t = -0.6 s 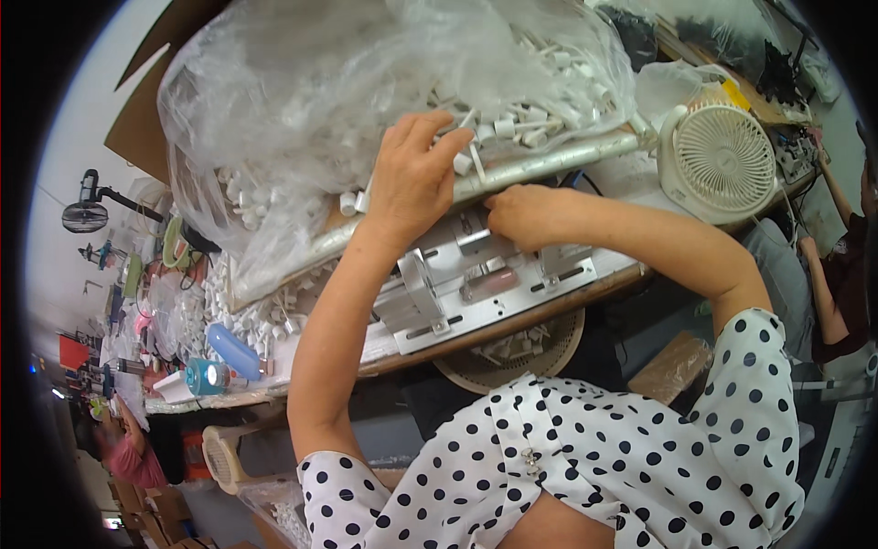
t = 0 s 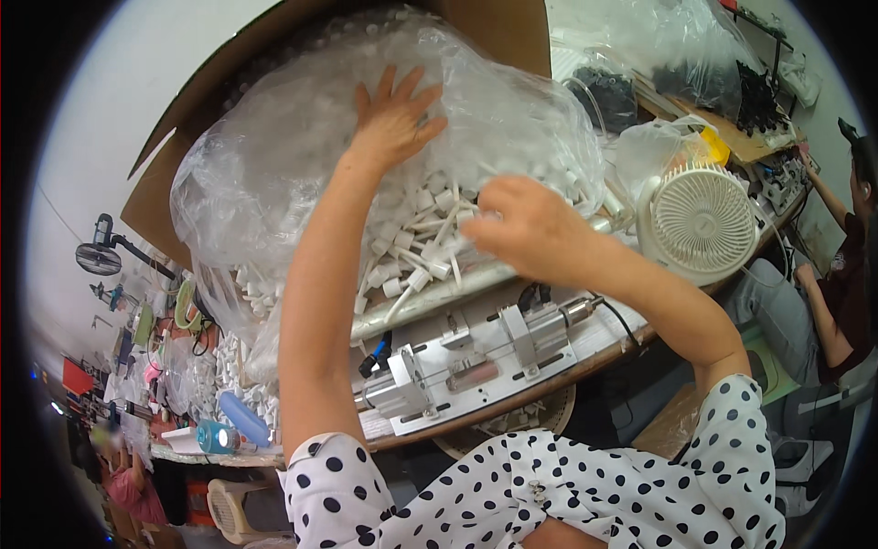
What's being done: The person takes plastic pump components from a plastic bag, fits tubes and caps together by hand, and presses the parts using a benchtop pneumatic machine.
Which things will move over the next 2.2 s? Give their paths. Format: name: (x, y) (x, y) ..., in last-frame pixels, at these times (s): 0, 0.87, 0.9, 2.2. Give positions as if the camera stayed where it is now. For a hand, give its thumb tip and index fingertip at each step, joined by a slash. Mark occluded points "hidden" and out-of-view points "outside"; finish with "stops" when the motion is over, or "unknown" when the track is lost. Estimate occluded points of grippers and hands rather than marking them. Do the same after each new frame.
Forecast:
clear plastic bag of white pump parts: (384, 172) (382, 185) (383, 186) (300, 270)
left hand: (432, 123)/(429, 93) (260, 140)/(270, 118) (257, 138)/(267, 117) (426, 256)/(414, 244)
right hand: (486, 244)/(477, 234) (480, 77)/(479, 70) (480, 74)/(480, 68) (496, 403)/(480, 382)

